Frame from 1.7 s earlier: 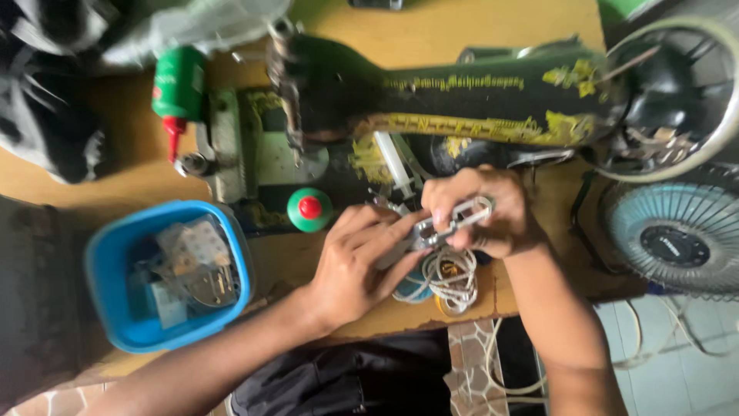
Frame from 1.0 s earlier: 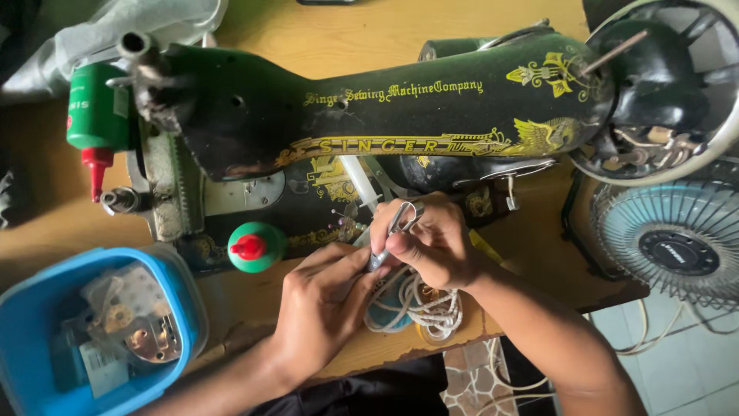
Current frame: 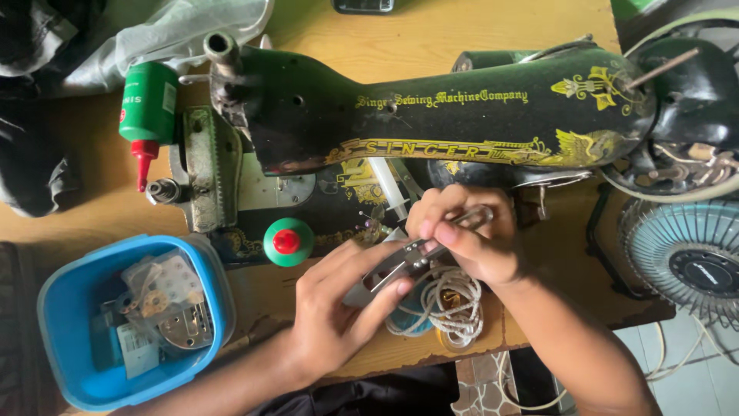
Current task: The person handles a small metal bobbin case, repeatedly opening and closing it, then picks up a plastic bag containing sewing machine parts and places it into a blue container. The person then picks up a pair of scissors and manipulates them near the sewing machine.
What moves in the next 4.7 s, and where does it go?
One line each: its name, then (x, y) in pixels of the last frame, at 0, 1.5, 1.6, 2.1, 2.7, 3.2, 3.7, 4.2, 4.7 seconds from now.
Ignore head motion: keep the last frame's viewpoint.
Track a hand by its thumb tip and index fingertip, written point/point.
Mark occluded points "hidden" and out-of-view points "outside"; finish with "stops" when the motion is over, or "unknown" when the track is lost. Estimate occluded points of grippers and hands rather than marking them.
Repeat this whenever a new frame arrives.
metal thread snips: (416, 254) (404, 267) (404, 267) (408, 265) (403, 260) (404, 272) (400, 274) (401, 279) (405, 288)
small gray sandpaper piece: (372, 277) (353, 288) (352, 287) hidden hidden hidden (351, 286) (349, 286) (361, 289)
left hand: (404, 284)/(401, 244) (395, 273)/(393, 255) (390, 268)/(392, 250) (387, 267)/(398, 239) (374, 257)/(409, 245) (375, 260)/(399, 265) (376, 260)/(390, 261) (382, 269)/(399, 269) (396, 278)/(410, 268)
right hand: (442, 230)/(433, 233) (419, 270)/(398, 272) (416, 271)/(399, 267) (420, 270)/(399, 254) (411, 270)/(400, 274) (423, 285)/(398, 295) (419, 294)/(390, 283) (418, 299)/(396, 291) (416, 301)/(398, 295)

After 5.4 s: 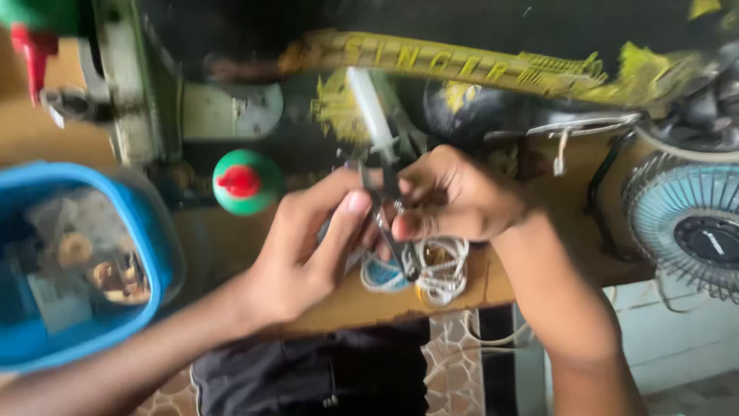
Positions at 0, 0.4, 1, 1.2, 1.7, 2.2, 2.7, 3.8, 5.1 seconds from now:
metal thread snips: (389, 217) (393, 225) (400, 260) (403, 258) (396, 246) (395, 237) (404, 236) (421, 217) (414, 209)
small gray sandpaper piece: hidden hidden (338, 245) (343, 243) (335, 262) (324, 257) (323, 254) (354, 243) (336, 254)
left hand: (375, 199)/(409, 199) (370, 217)/(401, 181) (392, 244)/(415, 235) (393, 249)/(410, 238) (382, 243)/(405, 228) (360, 229)/(392, 237) (355, 228)/(377, 210) (388, 275)/(385, 246) (379, 261)/(379, 221)
right hand: (396, 242)/(376, 237) (410, 240)/(387, 233) (410, 282)/(398, 275) (411, 280)/(394, 268) (415, 264)/(396, 256) (425, 257)/(408, 262) (426, 274)/(390, 258) (427, 256)/(407, 238) (410, 254)/(398, 217)

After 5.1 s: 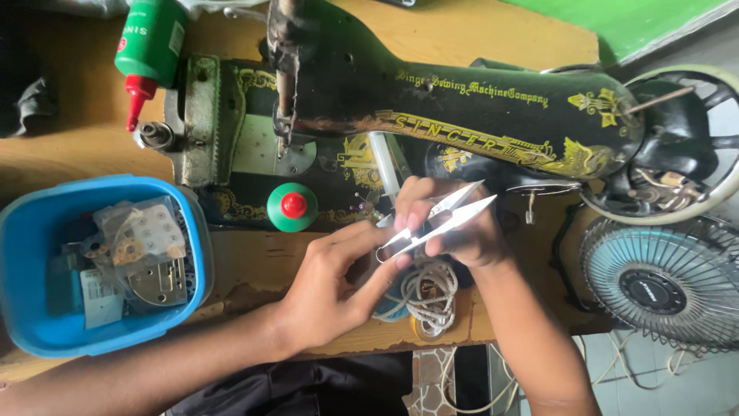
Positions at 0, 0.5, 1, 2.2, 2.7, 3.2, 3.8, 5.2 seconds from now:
metal thread snips: (434, 224) (426, 238) (415, 235) (420, 236) (422, 242) (422, 250) stops
small gray sandpaper piece: (365, 257) (357, 263) (346, 259) (353, 259) stops
left hand: (401, 265)/(403, 233) (398, 258)/(397, 252) (382, 243)/(389, 241) (383, 246)/(383, 249) stops
right hand: (433, 254)/(419, 231) (436, 278)/(407, 235) (467, 286)/(421, 224) (508, 228)/(436, 228) (505, 225)/(442, 227) (503, 243)/(438, 243) (500, 242)/(437, 242) (505, 247)/(438, 239)

